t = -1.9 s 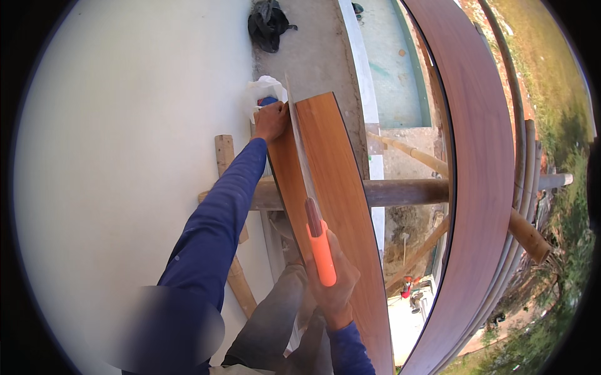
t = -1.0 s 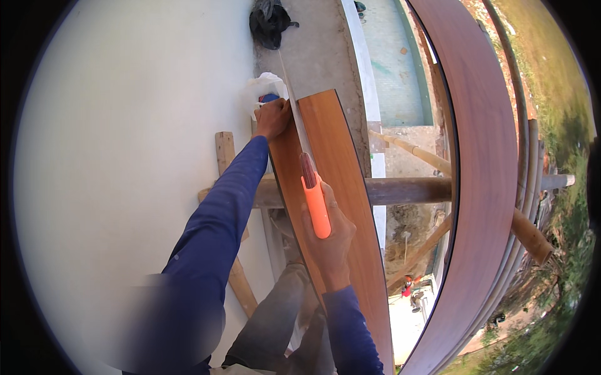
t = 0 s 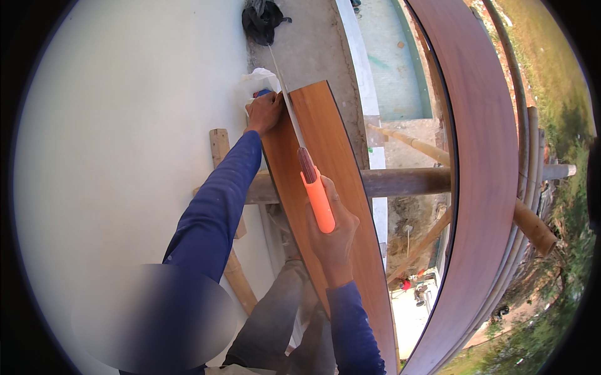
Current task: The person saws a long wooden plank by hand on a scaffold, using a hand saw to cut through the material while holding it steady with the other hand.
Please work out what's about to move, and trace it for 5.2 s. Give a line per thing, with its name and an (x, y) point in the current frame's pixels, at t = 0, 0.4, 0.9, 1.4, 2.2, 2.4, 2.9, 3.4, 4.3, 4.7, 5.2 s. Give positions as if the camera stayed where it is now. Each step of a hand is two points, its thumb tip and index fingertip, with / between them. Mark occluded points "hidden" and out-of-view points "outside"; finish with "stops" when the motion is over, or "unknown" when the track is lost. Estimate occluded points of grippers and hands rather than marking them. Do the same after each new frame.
hand saw with orange handle: (301, 145) (294, 137) (309, 188) (290, 118) (315, 191) (306, 185) (295, 169) (301, 178) (301, 156) (315, 198) (318, 197)
long brown wooden plank: (349, 206) (351, 214) (338, 212) (351, 215) (343, 224) (341, 225) (337, 221) (335, 220) (330, 225) (339, 228) (344, 228)
left hand: (281, 93)/(276, 103) (280, 91)/(277, 102) (281, 93)/(278, 103) (286, 95)/(283, 102) (292, 96)/(297, 98) (294, 96)/(296, 97) (290, 93)/(290, 96) (294, 98)/(294, 104) (293, 98)/(293, 103) (299, 105)/(301, 107) (301, 103)/(303, 105)
right hand: (312, 202)/(325, 173) (300, 189)/(313, 161) (312, 253)/(331, 225) (288, 167)/(310, 138) (329, 276)/(355, 244) (323, 261)/(344, 226) (316, 228)/(323, 192) (317, 255)/(329, 214) (317, 215)/(326, 181) (327, 275)/(346, 242) (334, 264)/(349, 231)

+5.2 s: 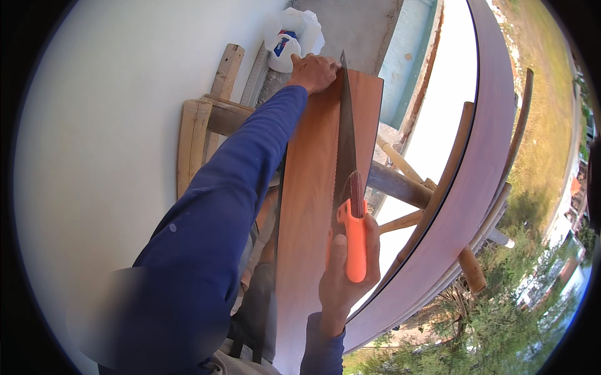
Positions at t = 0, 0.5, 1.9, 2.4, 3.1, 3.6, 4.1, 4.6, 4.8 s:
hand saw with orange handle: (347, 169) (345, 129) (346, 169) (343, 179) (343, 234) (346, 136) (339, 218) (347, 143) (344, 133)
left hand: (336, 66)/(333, 68) (327, 68)/(305, 54) (325, 85)/(293, 89) (325, 83)/(292, 86) (329, 64)/(297, 68) (329, 68)/(297, 71) (328, 63)/(296, 69) (331, 97)/(294, 93) (329, 87)/(294, 90)
right hand: (342, 238)/(365, 211) (344, 185)/(365, 159) (343, 236)/(364, 214) (340, 243)/(358, 221) (332, 318)/(356, 300) (346, 183)/(366, 158) (332, 295)/(350, 274) (347, 190)/(371, 169) (341, 177)/(365, 152)

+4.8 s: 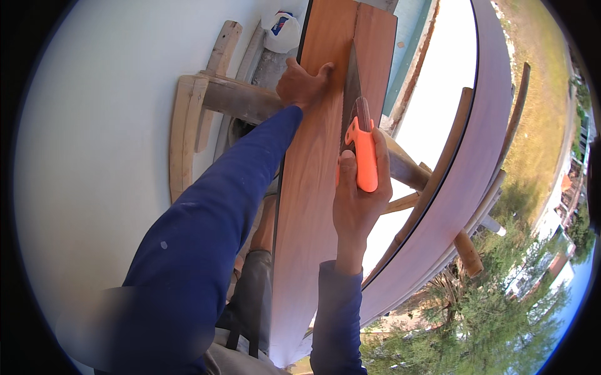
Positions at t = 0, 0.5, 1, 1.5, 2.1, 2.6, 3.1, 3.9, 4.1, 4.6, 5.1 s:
hand saw with orange handle: (355, 108) (357, 125) (349, 162) (344, 207) (349, 119) (356, 162) (353, 126) (351, 152) (353, 120) (363, 151) (359, 110)
left hand: (334, 67)/(297, 68) (334, 67)/(298, 67) (333, 70)/(297, 69) (332, 67)/(296, 68) (335, 56)/(300, 55) (337, 68)/(302, 67) (339, 69)/(302, 68) (341, 58)/(305, 56) (334, 72)/(296, 66) (335, 68)/(302, 69) (335, 68)/(301, 67)
right hand: (352, 152)/(375, 129) (354, 181)/(381, 157) (343, 228)/(363, 203) (337, 279)/(357, 260) (351, 156)/(368, 135) (355, 226)/(379, 201) (352, 174)/(371, 153) (347, 204)/(367, 180) (354, 161)/(370, 138) (360, 215)/(382, 190) (357, 154)/(376, 131)

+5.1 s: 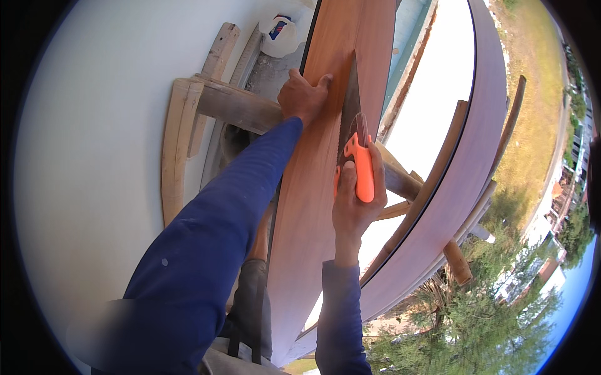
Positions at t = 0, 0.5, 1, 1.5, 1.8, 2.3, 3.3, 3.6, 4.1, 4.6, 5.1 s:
hand saw with orange handle: (353, 122) (345, 220) (357, 108) (357, 194) (353, 107) (351, 173) (353, 124) (354, 191) (354, 132) (353, 209) (357, 116)
left hand: (329, 76)/(295, 74) (329, 74)/(295, 72) (335, 71)/(301, 70) (334, 53)/(298, 54) (331, 57)/(296, 56) (325, 87)/(290, 85) (336, 82)/(300, 80) (336, 71)/(299, 68) (336, 72)/(296, 69) (335, 57)/(301, 58) (337, 79)/(299, 73)
right hand: (350, 166)/(369, 143) (337, 298)/(362, 274) (357, 147)/(374, 124) (356, 276)/(382, 246) (359, 144)/(375, 120) (348, 243)/(373, 214) (356, 155)/(372, 132) (352, 262)/(376, 237) (354, 174)/(371, 152) (349, 287)/(374, 259) (359, 153)/(375, 129)

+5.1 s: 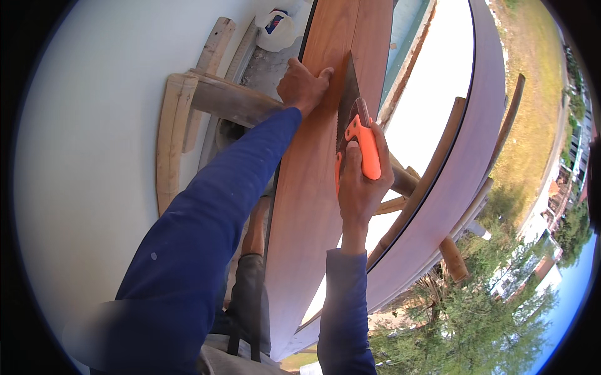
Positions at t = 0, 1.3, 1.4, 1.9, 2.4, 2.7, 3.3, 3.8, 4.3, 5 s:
hand saw with orange handle: (352, 111) (346, 210) (343, 206) (348, 135) (347, 155) (350, 125) (349, 199) (354, 112) (340, 194) (351, 115)
left hand: (332, 73)/(294, 68) (328, 71)/(293, 71) (329, 72)/(293, 71) (324, 70)/(289, 68) (329, 71)/(295, 70) (331, 60)/(294, 59) (327, 75)/(292, 75) (329, 75)/(295, 76) (329, 74)/(294, 74) (331, 81)/(294, 84)
right hand: (353, 148)/(370, 124) (344, 285)/(367, 259) (341, 283)/(361, 256) (347, 185)/(366, 158) (345, 205)/(363, 181) (348, 167)/(367, 142) (344, 279)/(371, 254) (352, 149)/(371, 127) (333, 259)/(357, 238) (352, 155)/(369, 131)

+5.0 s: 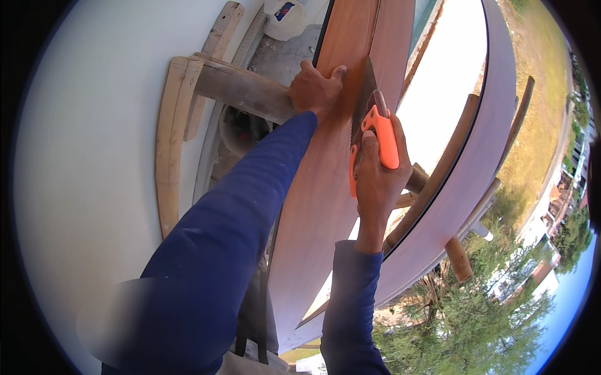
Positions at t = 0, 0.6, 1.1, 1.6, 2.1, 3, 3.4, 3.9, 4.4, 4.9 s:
hand saw with orange handle: (369, 105) (361, 161) (378, 77) (364, 177) (387, 78) (359, 331) (347, 366) (344, 363) (335, 321) (355, 256)
long brown wooden plank: (319, 187) (319, 187) (322, 177) (319, 179) (330, 135) (301, 204) (267, 263) (272, 252) (302, 169) (315, 168)
left hand: (346, 71)/(307, 72) (349, 71)/(310, 68) (346, 64)/(311, 67) (343, 65)/(306, 65) (342, 67)/(305, 64) (293, 176)/(267, 162) (302, 186)/(289, 170) (295, 171)/(287, 159) (287, 110)/(278, 111) (306, 114)/(287, 116)
right hand: (368, 146)/(386, 122) (353, 215)/(376, 194) (375, 108)/(395, 89) (358, 259)/(383, 236) (369, 125)/(397, 102) (321, 371)/(349, 364) outside/(321, 372) outside/(320, 365) (310, 365)/(325, 345) (343, 329)/(358, 297)

